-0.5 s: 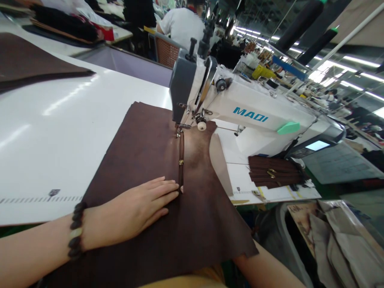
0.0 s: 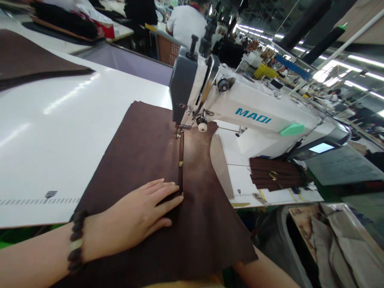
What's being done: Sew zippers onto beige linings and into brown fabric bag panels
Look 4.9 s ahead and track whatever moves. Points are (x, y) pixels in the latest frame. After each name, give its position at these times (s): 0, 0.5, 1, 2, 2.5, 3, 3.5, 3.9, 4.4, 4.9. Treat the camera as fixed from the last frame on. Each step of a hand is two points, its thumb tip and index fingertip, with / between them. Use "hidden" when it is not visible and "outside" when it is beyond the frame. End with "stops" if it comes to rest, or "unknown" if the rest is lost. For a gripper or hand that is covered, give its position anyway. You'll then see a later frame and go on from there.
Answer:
brown fabric bag panel: (165, 180) (165, 176) (161, 170) (162, 160) (162, 151) (165, 151) (164, 148) (165, 146) (162, 143) (155, 138)
beige lining with zipper: hidden (218, 161) (216, 155) (215, 149) (214, 146) (215, 148) (215, 148) (215, 147) (214, 147) (214, 141)
left hand: (173, 216)/(184, 200) (174, 219)/(183, 200) (173, 219)/(182, 200) (176, 203)/(184, 186) (175, 190)/(182, 175) (174, 187)/(182, 174) (173, 181)/(180, 170) (173, 177)/(179, 169) (172, 173)/(181, 163) (172, 164)/(180, 157)

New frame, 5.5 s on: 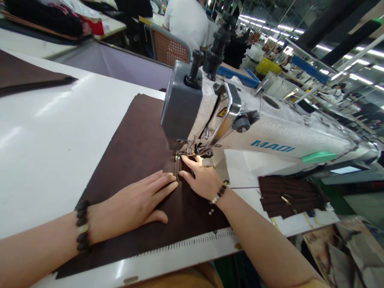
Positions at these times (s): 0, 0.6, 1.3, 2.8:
left hand: (171, 219)/(178, 186) (174, 223)/(180, 187) (171, 220)/(180, 188) (177, 208)/(183, 183)

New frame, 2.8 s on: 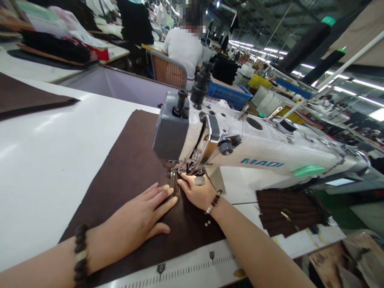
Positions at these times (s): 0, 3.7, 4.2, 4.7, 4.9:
brown fabric bag panel: (149, 180) (202, 188) (203, 187) (199, 184) (198, 184)
beige lining with zipper: (217, 179) (213, 224) (213, 223) (208, 223) (213, 223)
left hand: (171, 229)/(178, 201) (160, 188)/(170, 191) (163, 189)/(173, 190) (160, 188)/(171, 186) (162, 187)/(171, 185)

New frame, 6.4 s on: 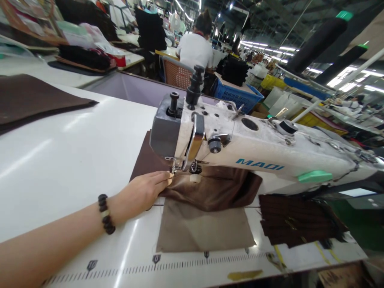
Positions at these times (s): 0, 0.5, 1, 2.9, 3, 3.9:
brown fabric bag panel: (201, 189) (199, 189) (204, 180) (198, 186) (198, 186) (178, 196)
left hand: (158, 185)/(172, 183) (157, 190)/(173, 187) (167, 175)/(175, 180) (173, 190)/(171, 195) (174, 189)/(171, 193) unknown

